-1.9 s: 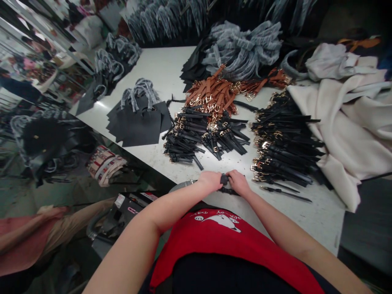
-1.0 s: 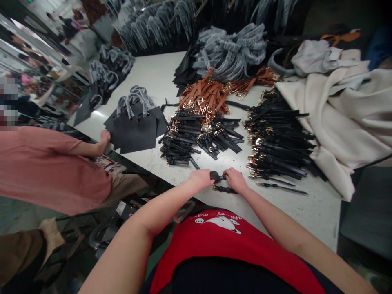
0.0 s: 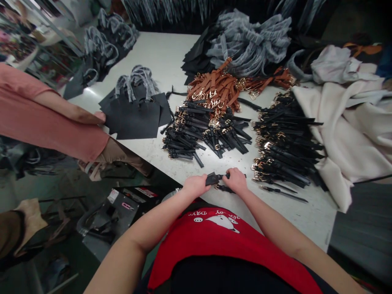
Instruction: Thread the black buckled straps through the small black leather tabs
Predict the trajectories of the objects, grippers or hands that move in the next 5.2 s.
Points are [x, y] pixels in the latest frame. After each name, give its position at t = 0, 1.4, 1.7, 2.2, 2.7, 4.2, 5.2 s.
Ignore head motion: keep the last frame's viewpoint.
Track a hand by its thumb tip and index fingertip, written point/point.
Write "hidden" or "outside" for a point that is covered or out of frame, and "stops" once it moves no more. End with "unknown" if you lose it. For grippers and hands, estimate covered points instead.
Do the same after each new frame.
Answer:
grey ribbed hose with black nozzle: [209, 180] [215, 177] [215, 177] [216, 176] [224, 173] [211, 185] [230, 182]
black strap with gold buckle: [230, 176] [232, 175] [232, 176] [234, 177] [235, 177] [234, 185] [239, 187]
left hand: [211, 186]/[205, 180] [217, 183]/[210, 177] [216, 183]/[209, 177] [219, 182]/[212, 176] [226, 179]/[219, 172] [212, 192]/[205, 186] [231, 188]/[224, 181]
right hand: [224, 175]/[228, 173] [226, 178]/[222, 176] [226, 178]/[223, 176] [230, 179]/[228, 175] [230, 178]/[227, 175] [229, 185]/[225, 182] [237, 184]/[235, 183]

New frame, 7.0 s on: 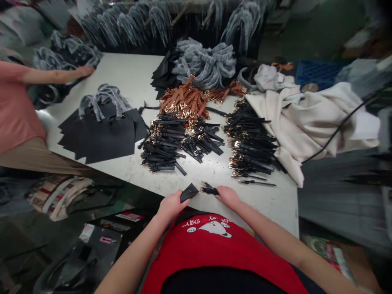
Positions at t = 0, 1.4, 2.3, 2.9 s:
grey ribbed hose with black nozzle: [186, 194] [194, 203] [208, 205] [219, 204]
black strap with gold buckle: [218, 190] [259, 183] [264, 187] [262, 189]
black strap with gold buckle: [216, 193] [260, 187] [257, 191] [252, 192]
left hand: [190, 200]/[183, 197] [196, 211]/[191, 205] [211, 214]/[205, 208] [223, 214]/[215, 206]
right hand: [218, 196]/[219, 193] [249, 184]/[250, 180] [257, 189]/[255, 184] [252, 184]/[253, 184]

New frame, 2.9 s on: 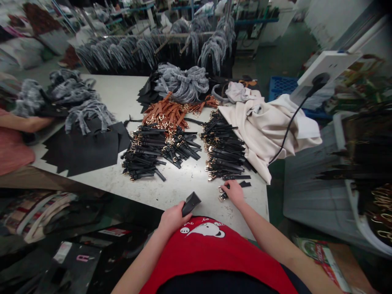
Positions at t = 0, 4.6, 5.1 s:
grey ribbed hose with black nozzle: [189, 206] hidden [132, 184]

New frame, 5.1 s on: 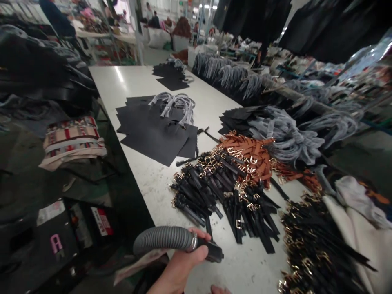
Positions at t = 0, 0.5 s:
grey ribbed hose with black nozzle: [205, 248] [221, 271]
left hand: [205, 248]/[202, 237] [217, 289]/[218, 264]

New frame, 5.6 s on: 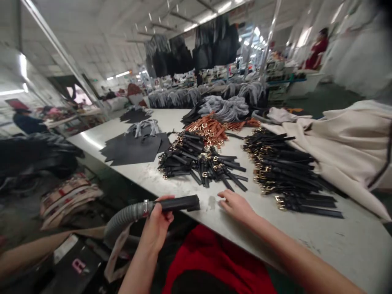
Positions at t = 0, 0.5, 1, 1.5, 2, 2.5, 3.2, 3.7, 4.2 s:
grey ribbed hose with black nozzle: [173, 204] [148, 207] [143, 212] [157, 209] [163, 210] [180, 200] [208, 188] [200, 194] [196, 197]
black strap with gold buckle: hidden [198, 179] [202, 180] [222, 200] [243, 213] [232, 205] [243, 201] [240, 203] [238, 199]
left hand: [160, 201]/[166, 196] [137, 212]/[143, 201] [131, 216]/[137, 207] [149, 211]/[151, 204] [153, 210]/[157, 204] [170, 198]/[173, 193] [198, 182]/[200, 181] [190, 190]/[192, 187] [190, 196]/[193, 192]
right hand: [221, 200]/[217, 195] [198, 186]/[198, 182] [206, 185]/[205, 186] [239, 209]/[237, 207] [265, 224]/[261, 220] [230, 205]/[229, 201] [232, 202]/[230, 199] [232, 197]/[230, 192] [222, 185]/[224, 188]

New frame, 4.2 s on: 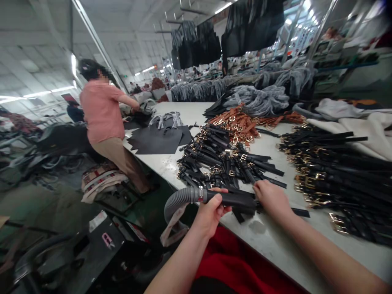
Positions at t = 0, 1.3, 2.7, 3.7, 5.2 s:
grey ribbed hose with black nozzle: [228, 198] [255, 191] [260, 198] [256, 198] [272, 204]
black strap with gold buckle: [276, 208] [289, 212] [291, 214] [289, 213] [291, 216]
left hand: [221, 196]/[223, 193] [245, 181]/[241, 180] [266, 209]/[259, 194] [262, 208]/[254, 194] [278, 213]/[267, 199]
right hand: [255, 189]/[256, 192] [276, 213]/[268, 198] [280, 214]/[274, 208] [280, 213]/[270, 200] [286, 214]/[277, 200]

